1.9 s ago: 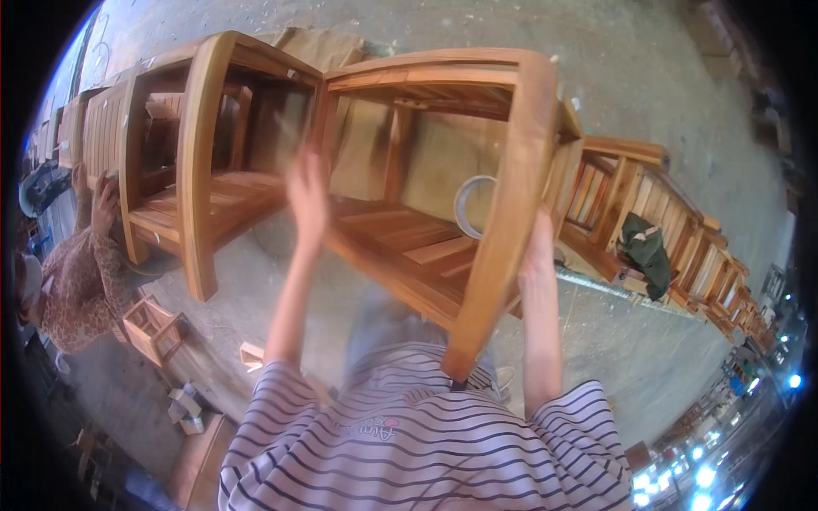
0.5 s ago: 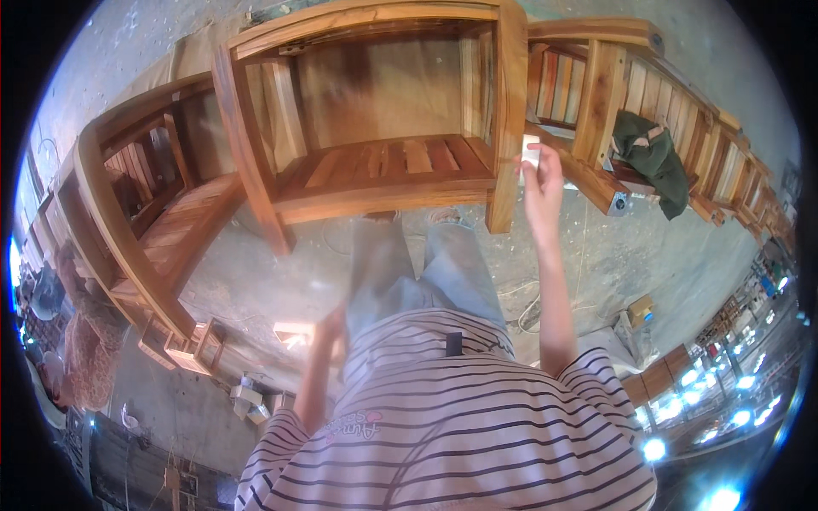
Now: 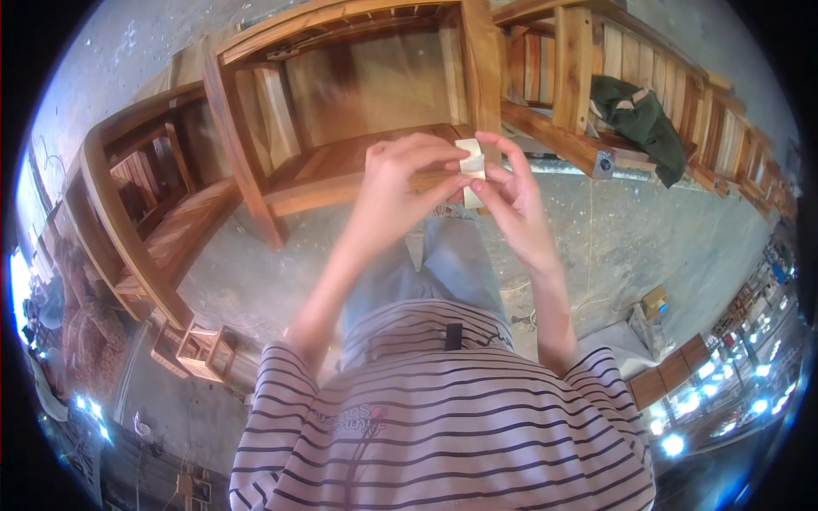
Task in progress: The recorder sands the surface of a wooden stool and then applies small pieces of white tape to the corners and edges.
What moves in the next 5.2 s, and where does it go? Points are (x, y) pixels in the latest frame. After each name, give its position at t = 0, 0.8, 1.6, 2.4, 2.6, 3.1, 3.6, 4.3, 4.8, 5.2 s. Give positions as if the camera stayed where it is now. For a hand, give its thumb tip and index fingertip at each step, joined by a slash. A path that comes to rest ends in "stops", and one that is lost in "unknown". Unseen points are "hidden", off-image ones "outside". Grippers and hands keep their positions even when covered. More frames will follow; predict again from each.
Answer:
roll of white tape: (472, 172) (496, 185) (485, 208) (493, 235) (500, 237) (526, 200) (512, 185) (392, 235) (362, 249) (367, 264)
small piece of white tape: hidden hidden hidden (460, 136) (479, 77) (480, 69) (488, 70) stops
left hand: (457, 177)/(459, 154) (483, 173)/(482, 159) (468, 185)/(466, 166) (456, 142)/(453, 138) (476, 82)/(461, 79) (480, 74)/(444, 83) (479, 123)/(475, 121) (366, 234)/(365, 225) (338, 252)/(334, 245) (343, 259)/(333, 248)
right hand: (473, 182)/(477, 136) (491, 175)/(485, 170) (475, 180)/(474, 189) (481, 219)/(482, 226) (486, 227)/(489, 236) (524, 192)/(521, 198) (513, 187)/(510, 152) (383, 230)/(384, 224) (349, 243)/(355, 238) (346, 247)/(354, 254)

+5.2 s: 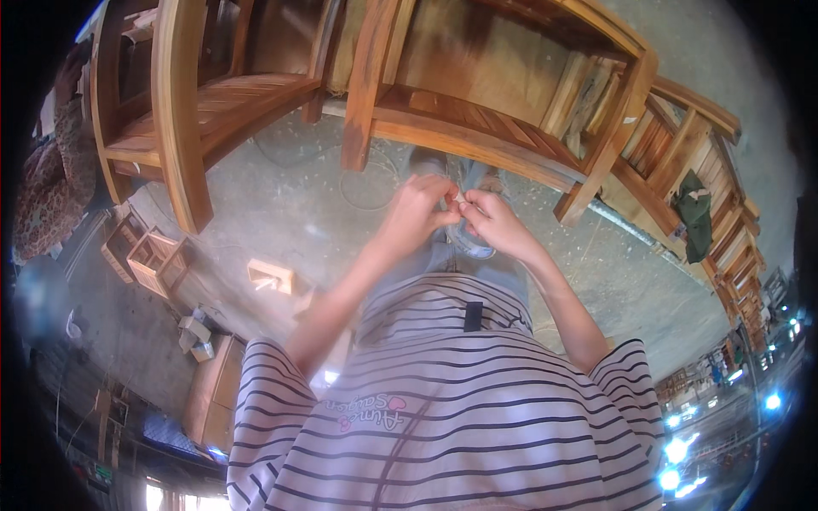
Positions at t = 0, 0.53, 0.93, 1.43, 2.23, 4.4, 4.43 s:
roll of white tape: (473, 230) (489, 258) (507, 247) (525, 259) (558, 289) (619, 242) (620, 241)
small piece of white tape: hidden hidden hidden (512, 221) (591, 171) (574, 151) (574, 152)
left hand: (457, 215)/(452, 199) (467, 234)/(465, 220) (492, 219)/(489, 210) (513, 229)/(510, 224) (590, 178)/(589, 153) (583, 148)/(562, 143) (583, 147)/(562, 143)
right hand: (459, 204)/(460, 214) (473, 231)/(469, 243) (494, 225)/(489, 232) (515, 241)/(508, 247) (551, 284)/(548, 288) (621, 246)/(617, 234) (622, 244)/(618, 230)

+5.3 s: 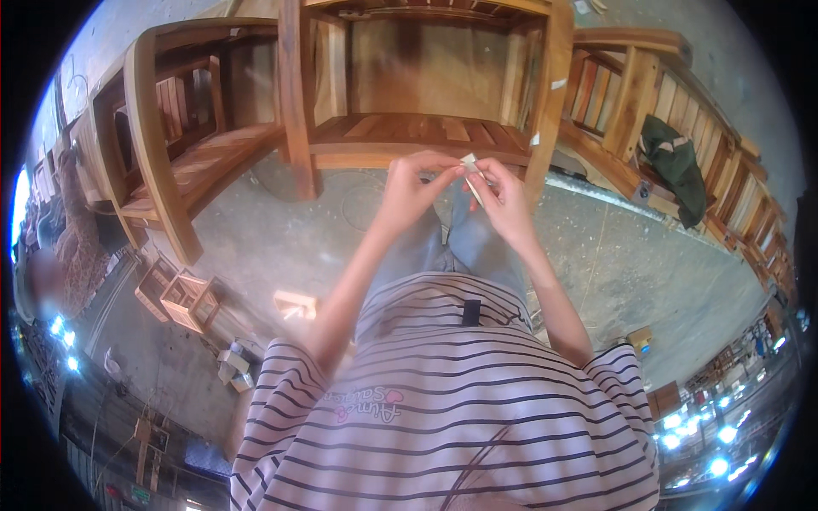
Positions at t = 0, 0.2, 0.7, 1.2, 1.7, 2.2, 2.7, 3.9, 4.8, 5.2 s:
roll of white tape: (474, 183) (451, 181) (418, 177) (413, 209) (418, 192) (433, 169) (440, 166) (426, 179) (420, 203) (420, 220)
small piece of white tape: hidden hidden hidden hidden hidden hidden hidden hidden (395, 173) (373, 157)
left hand: (460, 173)/(459, 164) (429, 171)/(431, 160) (391, 177)/(388, 167) (384, 195)/(378, 179) (389, 198)/(388, 180) (401, 172)/(401, 159) (402, 176)/(399, 170) (402, 179)/(394, 163) (398, 178)/(399, 169) (366, 164)/(369, 158)
right hand: (470, 174)/(467, 167) (442, 173)/(439, 174) (401, 175)/(405, 172) (390, 189)/(395, 200) (395, 191)/(403, 203) (411, 179)/(414, 173) (412, 183)/(416, 182) (405, 171)/(409, 171) (405, 187)/(403, 190) (404, 219)/(407, 224)

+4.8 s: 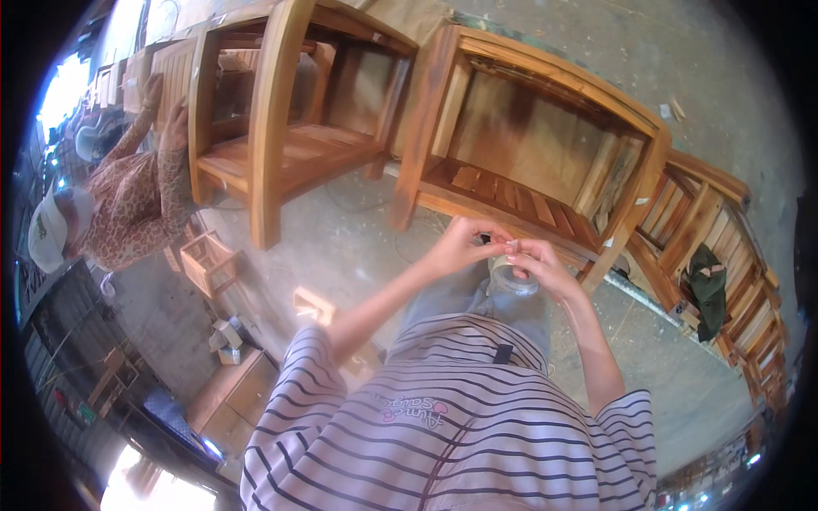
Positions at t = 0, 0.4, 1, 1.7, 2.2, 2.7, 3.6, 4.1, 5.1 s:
roll of white tape: (515, 273) (512, 289) (518, 283) (549, 287) (573, 266) (653, 242) hidden hidden hidden
small piece of white tape: (506, 243) (491, 222) (429, 177) hidden hidden hidden hidden (425, 181) hidden
left hand: (508, 249)/(508, 240) (483, 225)/(485, 220) (426, 176)/(424, 173) (426, 174)/(423, 173) (419, 184)/(418, 181) (422, 189)/(422, 183) (427, 182)/(430, 174) (406, 61)/(411, 70) (333, 135)/(359, 124)
right hand: (507, 256)/(503, 257) (500, 284)/(499, 288) (507, 281)/(507, 282) (538, 275)/(536, 280) (579, 253)/(574, 253) (660, 234)/(659, 230) (631, 193)/(633, 197) (666, 177)/(651, 177) (667, 217)/(663, 205)

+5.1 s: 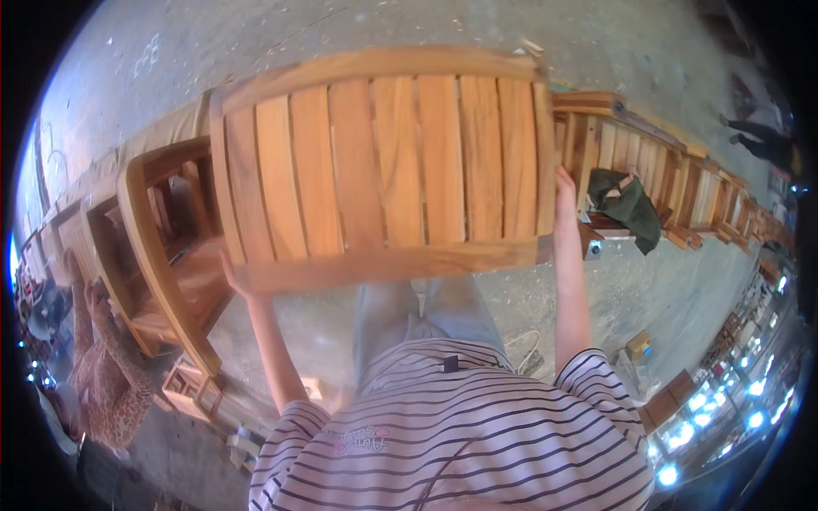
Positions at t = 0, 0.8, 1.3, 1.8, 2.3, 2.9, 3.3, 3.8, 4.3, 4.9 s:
roll of white tape: hidden (575, 222) (558, 231) (487, 232) (421, 241) (369, 237) (352, 231) (323, 224) (299, 267) (380, 318)
left hand: (219, 254)/(235, 232) (423, 98)/(395, 68) (527, 246)/(528, 211) (477, 271)/(476, 260) (395, 277)/(391, 270) (345, 265)/(331, 260) (325, 262)/(317, 256) (297, 258)/(292, 253) (280, 287)/(270, 266) (362, 335)/(356, 323)
right hand: (549, 168)/(541, 158) (588, 221)/(584, 213) (560, 252)/(574, 216) (492, 262)/(496, 232) (415, 273)/(415, 263) (361, 266)/(350, 258) (347, 262)/(332, 252) (324, 258)/(306, 249) (302, 268)/(302, 259) (376, 328)/(375, 318)

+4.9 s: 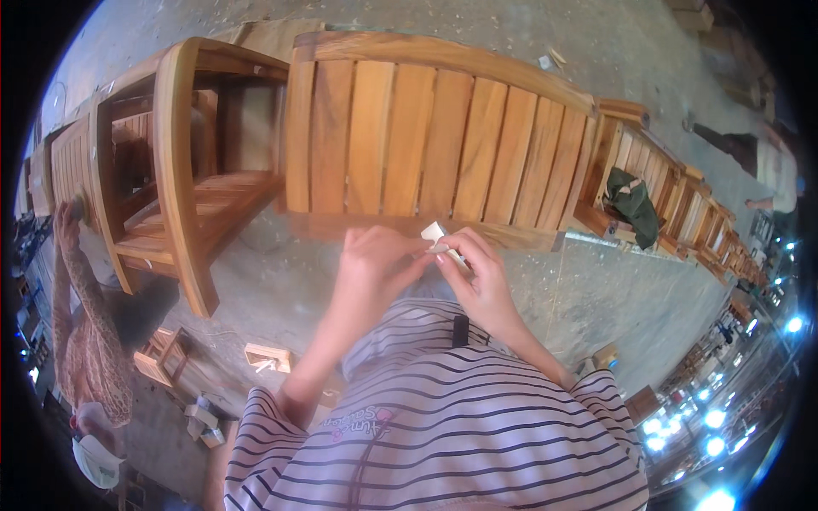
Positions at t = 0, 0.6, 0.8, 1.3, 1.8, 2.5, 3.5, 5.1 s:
roll of white tape: (445, 248) (504, 288) (512, 296) (538, 298) (549, 322) (590, 305) (534, 301) (380, 247)
small piece of white tape: hidden hidden hidden (543, 292) (521, 122) hidden (520, 117) (520, 117)
left hand: (424, 264)/(422, 249) (487, 291)/(492, 277) (497, 299)/(503, 287) (531, 290)/(529, 282) (502, 118)/(482, 100) (550, 76)/(541, 35) (533, 314)/(528, 307) (347, 257)/(333, 244)
right hand: (439, 259)/(439, 248) (496, 287)/(495, 280) (503, 295)/(497, 293) (534, 294)/(527, 295) (548, 318)/(541, 318) (589, 308)/(589, 292) (532, 304)/(529, 291) (358, 229)/(361, 223)

